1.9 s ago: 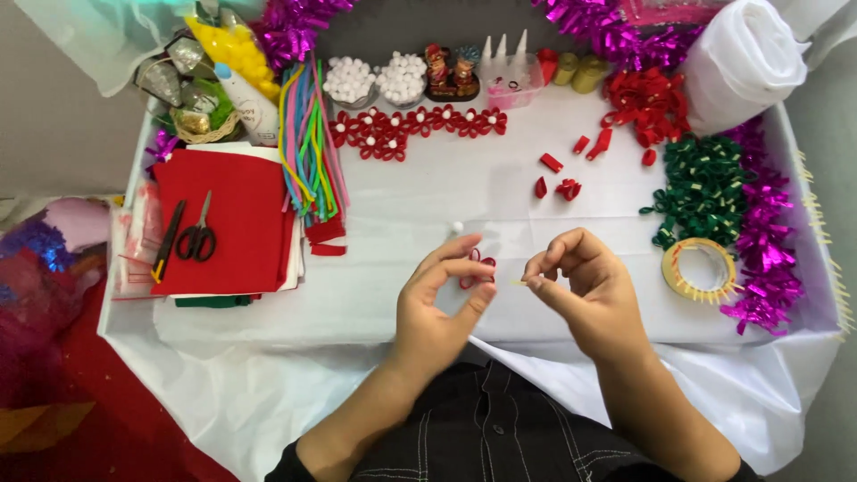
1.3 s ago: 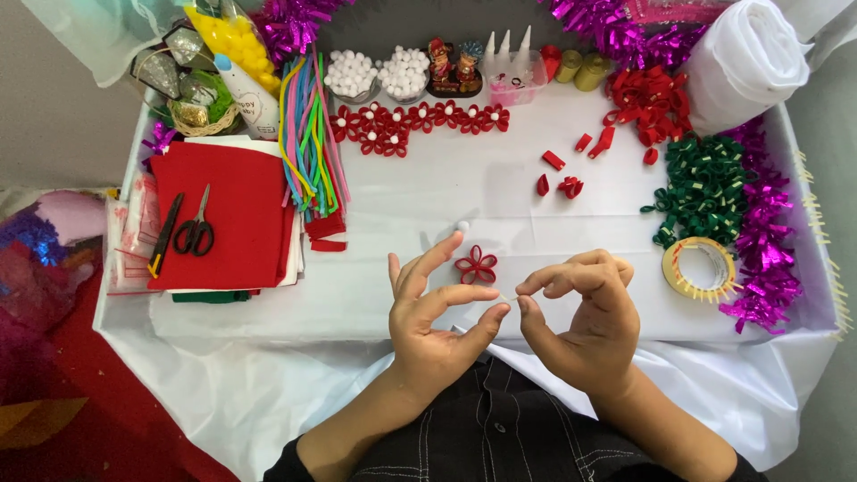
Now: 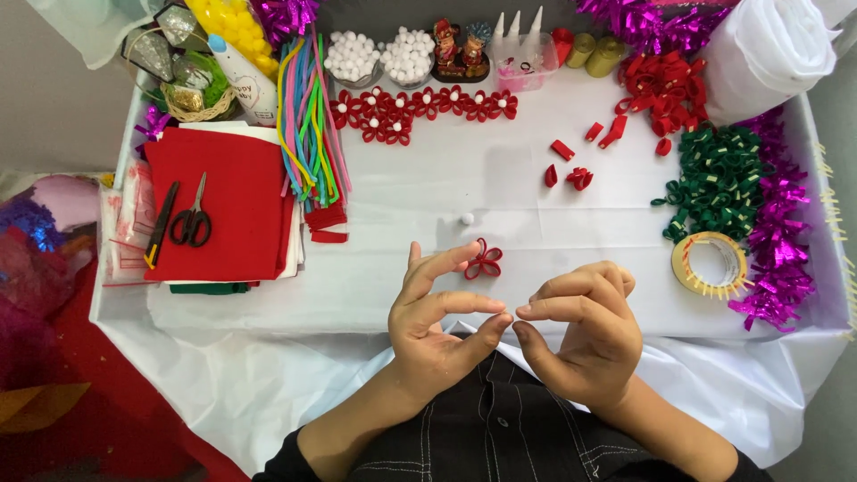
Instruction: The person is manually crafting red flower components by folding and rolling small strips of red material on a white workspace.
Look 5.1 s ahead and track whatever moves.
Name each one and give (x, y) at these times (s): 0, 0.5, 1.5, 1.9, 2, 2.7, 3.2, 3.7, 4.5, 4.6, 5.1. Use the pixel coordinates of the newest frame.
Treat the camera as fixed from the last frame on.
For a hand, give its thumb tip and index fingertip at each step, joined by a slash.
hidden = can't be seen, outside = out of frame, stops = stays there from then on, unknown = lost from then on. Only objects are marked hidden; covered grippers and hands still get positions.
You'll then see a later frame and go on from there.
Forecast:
small piece of yellowish tape: (513, 317) (511, 332) (514, 356) (517, 360) (518, 363) (514, 372) hidden hidden (515, 371) (517, 371) (521, 369)
left hand: (507, 317)/(496, 312) (509, 333)/(495, 334) (512, 366)/(502, 355) (510, 371)/(505, 362) (507, 381)/(504, 372) (506, 391)/(503, 382) (506, 395)/(501, 375) (507, 391)/(503, 377) (504, 383)/(502, 375) (507, 381)/(503, 376) (518, 377)/(510, 365)
right hand: (514, 316)/(524, 317) (513, 331)/(523, 325) (520, 359)/(522, 349) (524, 360)/(527, 356) (527, 361)/(529, 358) (517, 376)/(517, 362) (516, 380)/(514, 363) (516, 376)/(515, 365) (525, 368)/(521, 352) (527, 370)/(523, 358) (530, 363)/(528, 366)

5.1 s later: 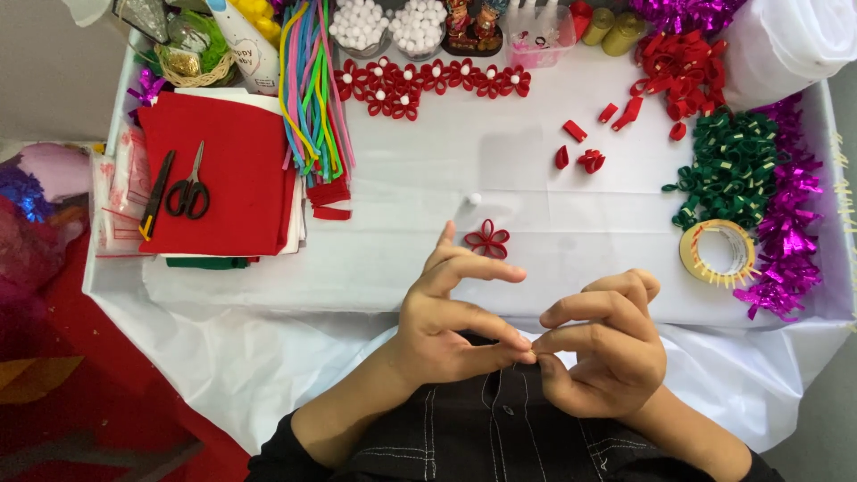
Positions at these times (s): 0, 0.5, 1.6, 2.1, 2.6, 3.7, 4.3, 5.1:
white pom-pom: (474, 199) (474, 199) (526, 265) (534, 282) (537, 277) (530, 286) (528, 293) (537, 312)
small piece of yellowish tape: (533, 351) (545, 265) (549, 284) (544, 284) hidden hidden hidden (538, 315)
left hand: (530, 359)/(522, 346) (475, 213)/(476, 191) (529, 278)/(524, 252) (540, 290)/(532, 272) (532, 291)/(538, 263) (528, 298)/(533, 277) (526, 299)/(536, 285) (539, 310)/(532, 295)
right hand: (542, 345)/(540, 348) (550, 267)/(550, 273) (552, 286)/(551, 284) (544, 274)/(570, 283) (544, 270)/(591, 290) (537, 280)/(589, 298) (537, 290)/(590, 296) (529, 329)/(530, 293)

